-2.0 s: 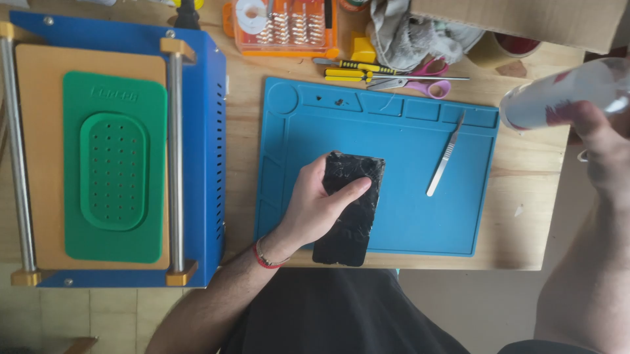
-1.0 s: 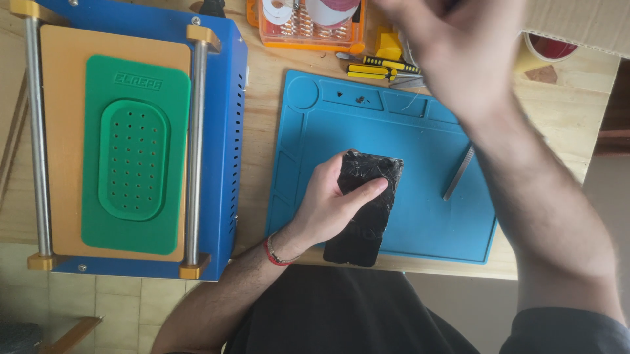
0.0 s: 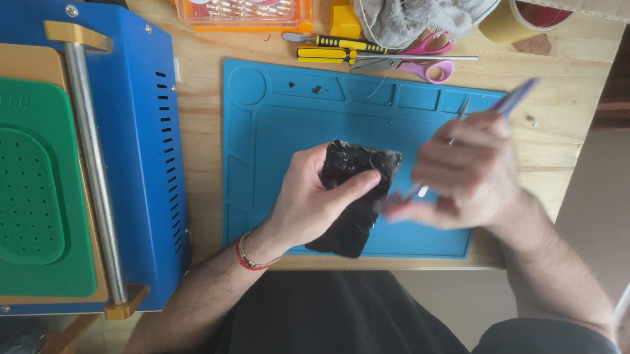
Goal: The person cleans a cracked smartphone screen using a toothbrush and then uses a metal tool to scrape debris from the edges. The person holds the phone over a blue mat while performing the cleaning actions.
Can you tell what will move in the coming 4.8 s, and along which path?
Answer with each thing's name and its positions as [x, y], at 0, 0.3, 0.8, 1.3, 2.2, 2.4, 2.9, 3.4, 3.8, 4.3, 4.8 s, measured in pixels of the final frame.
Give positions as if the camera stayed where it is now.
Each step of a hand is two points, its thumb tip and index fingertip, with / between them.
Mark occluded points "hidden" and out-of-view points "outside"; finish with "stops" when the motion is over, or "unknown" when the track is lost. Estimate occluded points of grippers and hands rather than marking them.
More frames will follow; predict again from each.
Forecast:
cracked black smartphone screen: [354, 199] [355, 205] [358, 202] [351, 208] [355, 202] [356, 198] [358, 195] [358, 166] [352, 188] [355, 188] [353, 195]
purple and white toothbrush: [459, 148] [462, 166] [459, 156] [501, 121] [523, 113] [482, 131] [492, 110] [505, 122] [442, 144] [464, 141] [472, 134]
left hand: [377, 174]/[376, 169] [384, 182]/[382, 179] [387, 175]/[387, 171] [378, 173]/[357, 189] [379, 176]/[363, 192] [379, 170]/[375, 178] [369, 161]/[362, 164] [355, 159]/[354, 168] [355, 162]/[339, 182] [364, 175]/[372, 171] [369, 164]/[364, 184]
right hand: [384, 218]/[428, 188] [376, 227]/[435, 205] [373, 203]/[428, 189] [414, 145]/[453, 152] [486, 128]/[492, 147] [460, 147]/[458, 144] [485, 122]/[467, 93] [505, 137]/[492, 127] [447, 161]/[434, 147] [447, 158]/[446, 149] [419, 164]/[452, 155]

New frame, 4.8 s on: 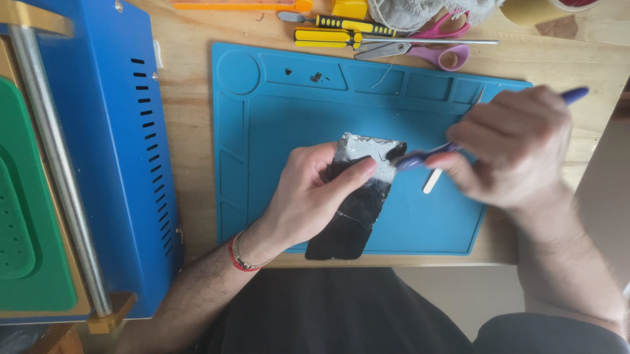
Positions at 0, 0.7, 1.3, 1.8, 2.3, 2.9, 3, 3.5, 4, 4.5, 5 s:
cracked black smartphone screen: [355, 197] [360, 191] [359, 197] [371, 208] [369, 217] [360, 218] [361, 218] [366, 220] [360, 225] stops
purple and white toothbrush: [487, 131] [462, 153] [478, 151] [531, 104] [511, 120] [446, 162] [502, 120] [502, 123] [499, 127] [481, 152] [488, 150]
left hand: [373, 164]/[367, 184] [359, 154]/[354, 175] [361, 159]/[364, 173] [388, 183]/[367, 201] [396, 196]/[354, 206] [396, 192]/[358, 205] [394, 193]/[343, 198] [397, 198]/[348, 203] [396, 203]/[344, 202] [395, 197]/[356, 206] [396, 195]/[346, 197]
right hand: [428, 163]/[463, 152] [407, 164]/[432, 154] [414, 157]/[442, 152] [515, 93]/[513, 112] [422, 153]/[469, 140] [371, 203]/[430, 184] [409, 136]/[471, 138] [414, 139]/[471, 141] [437, 159]/[466, 152] [415, 190]/[466, 179] [423, 187]/[472, 180]

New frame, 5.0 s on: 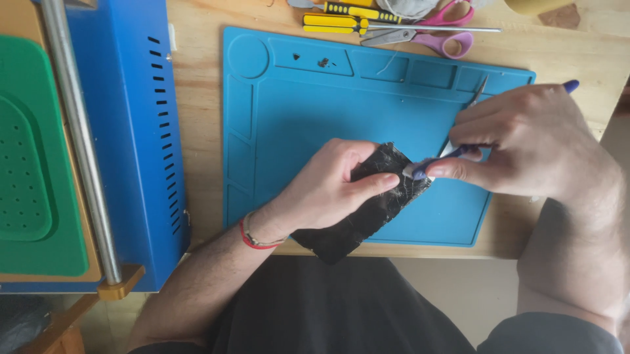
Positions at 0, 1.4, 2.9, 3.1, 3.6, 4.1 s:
cracked black smartphone screen: [362, 203] [359, 221] [357, 194] [359, 195] stops
purple and white toothbrush: [489, 133] [498, 79] [457, 148] [462, 149] [524, 111] [499, 120]
blue silicone work mat: [368, 142] [359, 155] [357, 173] stops
left hand: [399, 176]/[350, 178] [386, 206]/[328, 191] [376, 162]/[368, 173] [376, 162]/[378, 163] [377, 160]/[321, 172] [378, 161]/[332, 176]
right hand: [425, 170]/[474, 164] [451, 70]/[463, 59] [399, 203]/[447, 176] [396, 201]/[446, 179] [448, 133]/[482, 123] [444, 145]/[446, 137]

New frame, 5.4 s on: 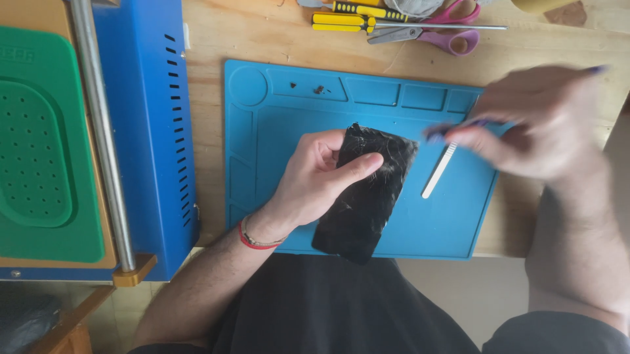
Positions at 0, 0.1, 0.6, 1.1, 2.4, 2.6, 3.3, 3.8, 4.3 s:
cracked black smartphone screen: [364, 193] [366, 192] [366, 162] [452, 203] [378, 153] [378, 155] [375, 152] [374, 152] [375, 141]
purple and white toothbrush: [512, 106] [494, 137] [468, 191] [589, 141] [469, 142] [491, 142] [493, 124] [531, 100] [473, 95]
left hand: [380, 157]/[347, 174] [380, 159]/[351, 175] [355, 144]/[344, 140] [394, 224]/[434, 177] [384, 165]/[365, 170] [384, 166]/[354, 176] [381, 160]/[353, 172] [382, 159]/[341, 172] [383, 147]/[361, 158]
right hand: [445, 141]/[464, 129] [439, 183]/[442, 173] [406, 205]/[414, 194] [490, 183]/[481, 149] [415, 179]/[449, 156] [449, 172]/[462, 149] [438, 139]/[461, 129] [461, 116]/[523, 108] [468, 89]/[440, 73]

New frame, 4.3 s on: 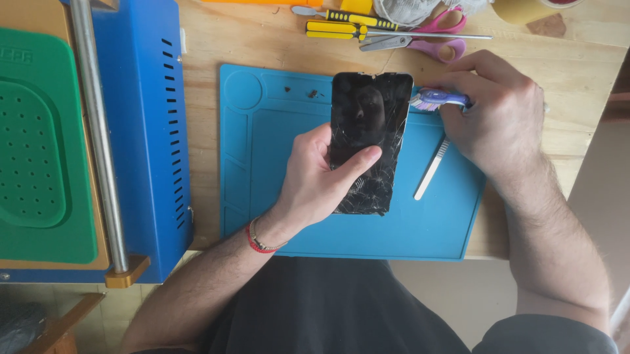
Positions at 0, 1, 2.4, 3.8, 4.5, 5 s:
cracked black smartphone screen: [368, 144] [379, 141] [388, 157] [386, 152] [386, 130] [379, 130]
purple and white toothbrush: [463, 100] [482, 125] [503, 104] [495, 149] [474, 142] [479, 146]
left hand: [376, 149]/[355, 160] [383, 153]/[346, 163] [394, 169]/[358, 175] [391, 168]/[371, 170] [372, 147]/[390, 140] [366, 149]/[375, 162]
right hand: [458, 94]/[431, 79] [453, 158]/[462, 156] [471, 110]/[477, 111] [441, 185]/[477, 168] [400, 155]/[444, 147] [406, 150]/[463, 159]

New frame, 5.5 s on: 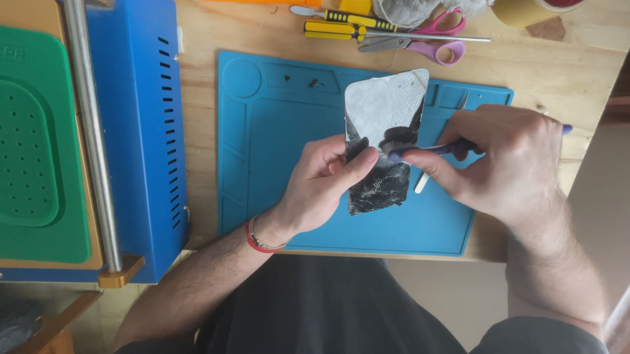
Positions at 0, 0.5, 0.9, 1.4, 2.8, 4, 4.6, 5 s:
cracked black smartphone screen: [383, 141] [357, 106] [358, 96] [360, 99] [401, 225] [370, 190] stops
purple and white toothbrush: [474, 145] [469, 153] [446, 157] [453, 172] [467, 175] [524, 112] [472, 147] [482, 154]
left hand: [373, 153]/[358, 179] [356, 139]/[362, 92] [352, 136]/[362, 96] [351, 135]/[360, 87] [427, 259]/[414, 197] [391, 173]/[399, 155] [394, 173]/[401, 155] [393, 175]/[390, 175]
right hand: [403, 157]/[448, 152] [390, 169]/[441, 162] [362, 174]/[419, 166] [361, 185]/[426, 185] [411, 205]/[407, 189] [443, 126]/[479, 120] [407, 156]/[438, 158] [412, 169]/[443, 166]

